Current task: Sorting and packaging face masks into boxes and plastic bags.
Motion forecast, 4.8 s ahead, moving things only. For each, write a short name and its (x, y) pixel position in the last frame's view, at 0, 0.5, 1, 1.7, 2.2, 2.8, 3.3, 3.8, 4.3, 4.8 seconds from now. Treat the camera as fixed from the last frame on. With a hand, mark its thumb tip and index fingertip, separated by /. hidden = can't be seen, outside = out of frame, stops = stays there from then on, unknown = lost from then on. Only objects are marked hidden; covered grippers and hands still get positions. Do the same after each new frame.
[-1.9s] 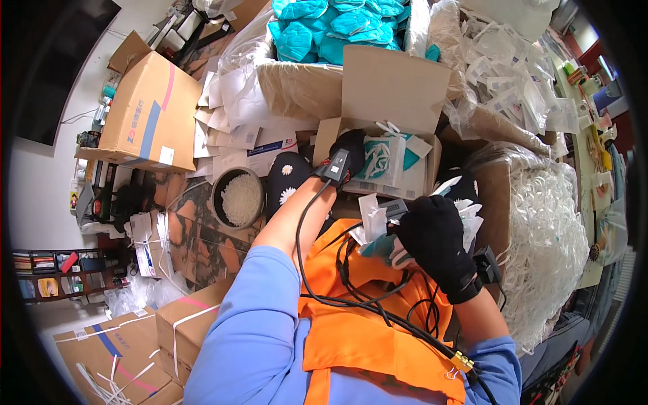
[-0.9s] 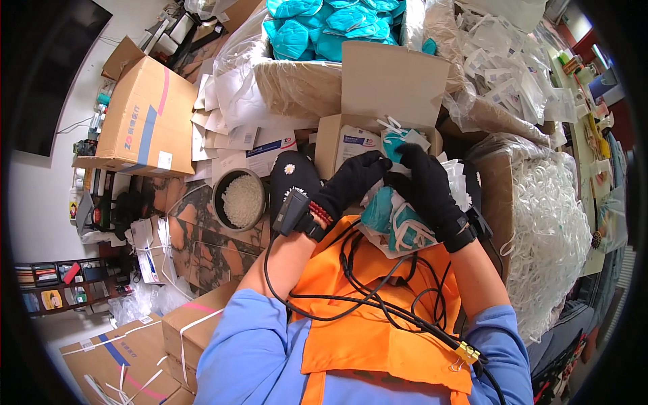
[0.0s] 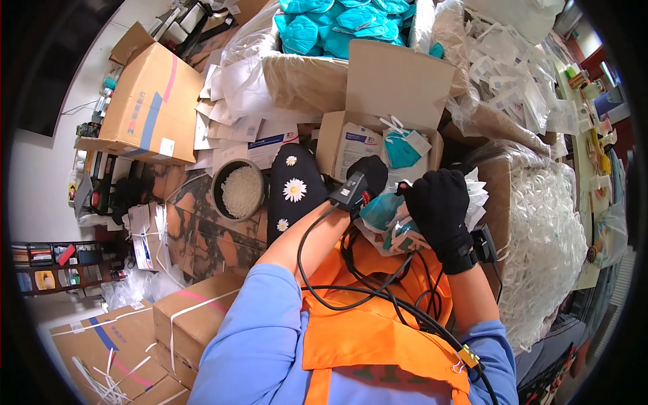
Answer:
bunch of plastic mask wrappers: (410, 215) (423, 183) (428, 174) (438, 180) (430, 167) (417, 152) (423, 163) (463, 161) (458, 160) (451, 161)
left hand: (377, 174)/(374, 172) (394, 172)/(392, 165) (360, 156)/(355, 145) (423, 182)/(421, 168) (403, 151)/(410, 143) (370, 136)/(370, 132) (392, 167)/(387, 164) (381, 143)/(374, 130) (415, 156)/(412, 149) (396, 154)/(395, 148)
right hand: (407, 191)/(419, 195) (431, 152)/(442, 159) (455, 143)/(467, 154) (437, 148)/(456, 124) (456, 170)/(459, 155) (451, 140)/(457, 140) (449, 153)/(455, 151) (492, 167)/(498, 154) (491, 165)/(494, 150) (483, 172)/(486, 159)

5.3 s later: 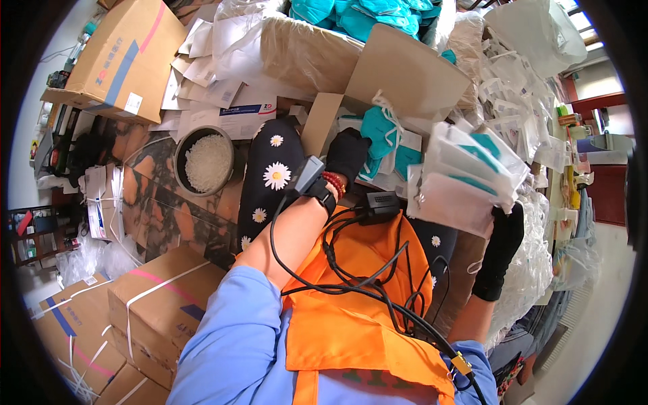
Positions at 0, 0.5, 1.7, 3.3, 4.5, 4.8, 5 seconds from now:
bunch of plastic mask wrappers: (466, 180) (460, 180) (469, 185) (480, 189) (468, 187) stops
stack of teal face masks: hidden hidden hidden (401, 133) (382, 136) stops
stack of teal face masks: (383, 137) (366, 145) stops
left hand: (369, 145)/(360, 142) (404, 154)/(411, 142) (426, 169)/(431, 161) (390, 148)/(389, 145) (429, 208)/(438, 193) (423, 186)/(433, 171) (430, 201)/(437, 187)
right hand: (495, 210)/(502, 201) (491, 215)/(499, 199) (505, 216)/(513, 202) (504, 216)/(512, 201) (486, 208)/(491, 193) (487, 213)/(491, 198) (489, 213)/(491, 199)

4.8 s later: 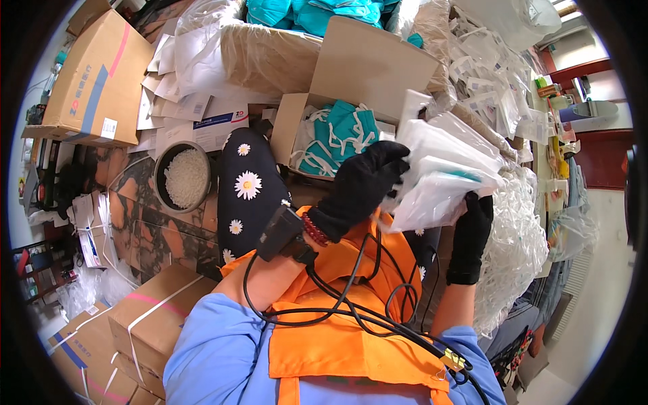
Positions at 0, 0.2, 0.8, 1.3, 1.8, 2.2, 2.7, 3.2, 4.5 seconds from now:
bunch of plastic mask wrappers: (441, 170) (445, 172) (439, 165) (478, 159) (551, 153) (537, 94) (476, 66) stops
stack of teal face masks: (346, 130) (346, 130) (346, 130) (397, 151) (355, 136) (348, 145) (352, 141) (355, 142) (371, 143)
left hand: (397, 176)/(406, 160) (405, 191)/(411, 176) (386, 190)/(402, 162) (384, 171)/(387, 158) (338, 140)/(335, 120) (329, 154)/(326, 139) (340, 155)/(329, 149) (342, 150)/(337, 134) (340, 151)/(345, 135)
right hand: (470, 195)/(472, 179) (471, 195)/(473, 180) (464, 194)/(471, 176) (491, 196)/(498, 184) (525, 173)/(531, 164) (549, 109)/(548, 115) (489, 133)/(509, 130) (464, 139)/(488, 118) (418, 140)/(418, 132)

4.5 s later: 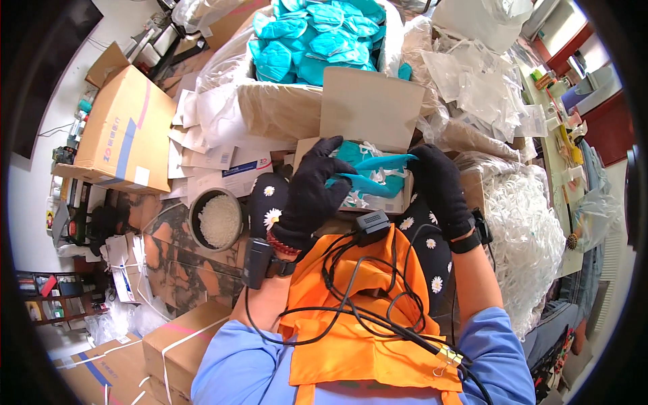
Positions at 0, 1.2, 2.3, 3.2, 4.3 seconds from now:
stack of teal face masks: (373, 172) (398, 170) (448, 207) (404, 191) (353, 44)
bunch of white elastic straps: hidden (383, 250) (420, 284) (401, 264) (434, 216)
left hand: (346, 183)/(348, 169) (400, 203)/(398, 186) (440, 230)/(443, 246) (395, 215)/(396, 197) (377, 65)/(390, 74)
right hand: (413, 163)/(413, 155) (407, 226)/(398, 208) (452, 217)/(444, 198) (416, 231)/(416, 241) (425, 225)/(414, 227)

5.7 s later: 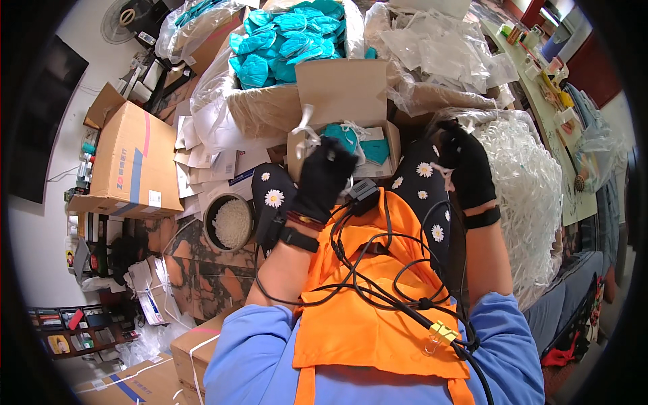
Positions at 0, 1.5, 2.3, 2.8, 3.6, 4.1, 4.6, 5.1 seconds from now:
bunch of white elastic straps: (307, 127) (414, 178) (408, 200) (448, 294) (381, 247) (392, 275) hidden hidden
left hand: (358, 161)/(356, 154) (405, 207)/(411, 185) (396, 208)/(397, 205) (380, 294)/(385, 288) (368, 252)/(378, 242) (362, 295)/(357, 288) (230, 237)/(228, 230) (234, 189)/(235, 191)
right hand: (456, 129)/(445, 125) (456, 131)/(449, 126) (405, 204)/(396, 205) (435, 319)/(429, 307) (370, 219)/(360, 222) (410, 262)/(404, 272) (543, 160)/(535, 154) (570, 191)/(579, 187)

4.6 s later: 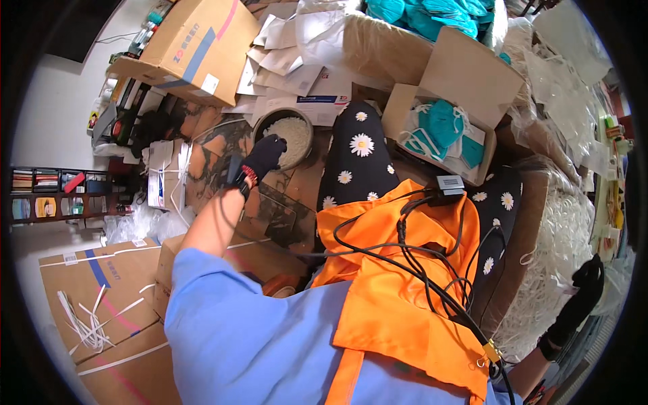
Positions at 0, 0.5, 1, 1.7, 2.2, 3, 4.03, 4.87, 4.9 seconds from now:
stack of teal face masks: (438, 128) (438, 128) (438, 128) (438, 126) (441, 127) (483, 113) (484, 126) (490, 190) (498, 204)
bunch of white elastic straps: hidden hidden hidden hidden hidden hidden (461, 180) (524, 177) (549, 182)
left hand: (279, 157)/(281, 149) (311, 111)/(310, 112) (416, 130)/(411, 126) (436, 128)/(418, 115) (427, 138)/(424, 134) (474, 116)/(471, 113) (476, 148)/(474, 142) (490, 216)/(493, 196) (493, 228)/(496, 207)
right hand: (591, 266)/(589, 256) (584, 301)/(591, 303) (458, 146)/(451, 134) (442, 144)/(450, 130) (458, 140)/(460, 131) (472, 144)/(482, 119) (484, 155)/(475, 151) (531, 182)/(532, 177) (540, 184)/(541, 179)

